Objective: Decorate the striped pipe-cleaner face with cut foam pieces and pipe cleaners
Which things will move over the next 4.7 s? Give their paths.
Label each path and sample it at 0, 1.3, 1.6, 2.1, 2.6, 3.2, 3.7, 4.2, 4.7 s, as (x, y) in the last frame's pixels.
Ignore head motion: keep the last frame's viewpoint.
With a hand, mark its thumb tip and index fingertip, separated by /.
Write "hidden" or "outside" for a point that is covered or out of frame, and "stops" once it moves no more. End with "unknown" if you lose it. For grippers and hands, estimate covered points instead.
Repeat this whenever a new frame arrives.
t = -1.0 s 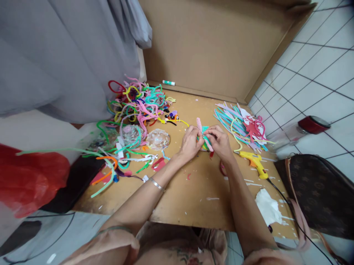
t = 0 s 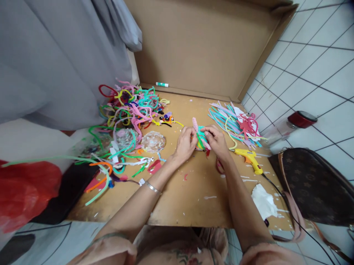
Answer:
right hand: (205, 132)/(200, 133) (205, 131)/(199, 136) (204, 131)/(199, 135) (200, 135)/(200, 137) (200, 135)/(200, 138) (201, 135)/(200, 137) (206, 139)/(207, 136) (204, 142)/(205, 142) (206, 138)/(206, 139)

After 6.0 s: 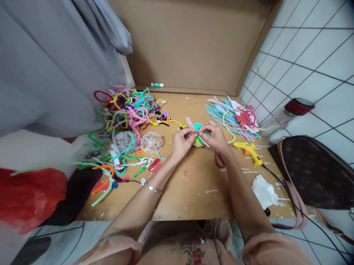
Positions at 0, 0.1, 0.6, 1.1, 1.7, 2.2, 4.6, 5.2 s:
left hand: (198, 135)/(197, 134) (199, 135)/(197, 134) (196, 134)/(196, 134) (196, 134)/(196, 136) (201, 127)/(193, 127) (203, 131)/(197, 123) (197, 134)/(183, 123) (188, 135)/(189, 126)

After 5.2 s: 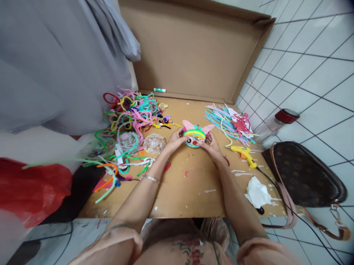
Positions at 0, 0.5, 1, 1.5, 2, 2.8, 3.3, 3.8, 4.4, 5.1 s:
striped pipe-cleaner face with pink ears: (195, 137) (197, 113) (197, 130) (197, 130) (196, 129) (195, 130) (195, 131) (195, 131) (195, 133) (196, 134)
left hand: (190, 138)/(190, 129) (194, 114)/(191, 106) (196, 130)/(190, 122) (196, 136)/(188, 124) (195, 136)/(185, 121) unknown
right hand: (197, 142)/(202, 130) (201, 115)/(204, 111) (200, 133)/(203, 126) (201, 135)/(204, 128) (199, 136)/(204, 129) (205, 131)/(205, 132) unknown

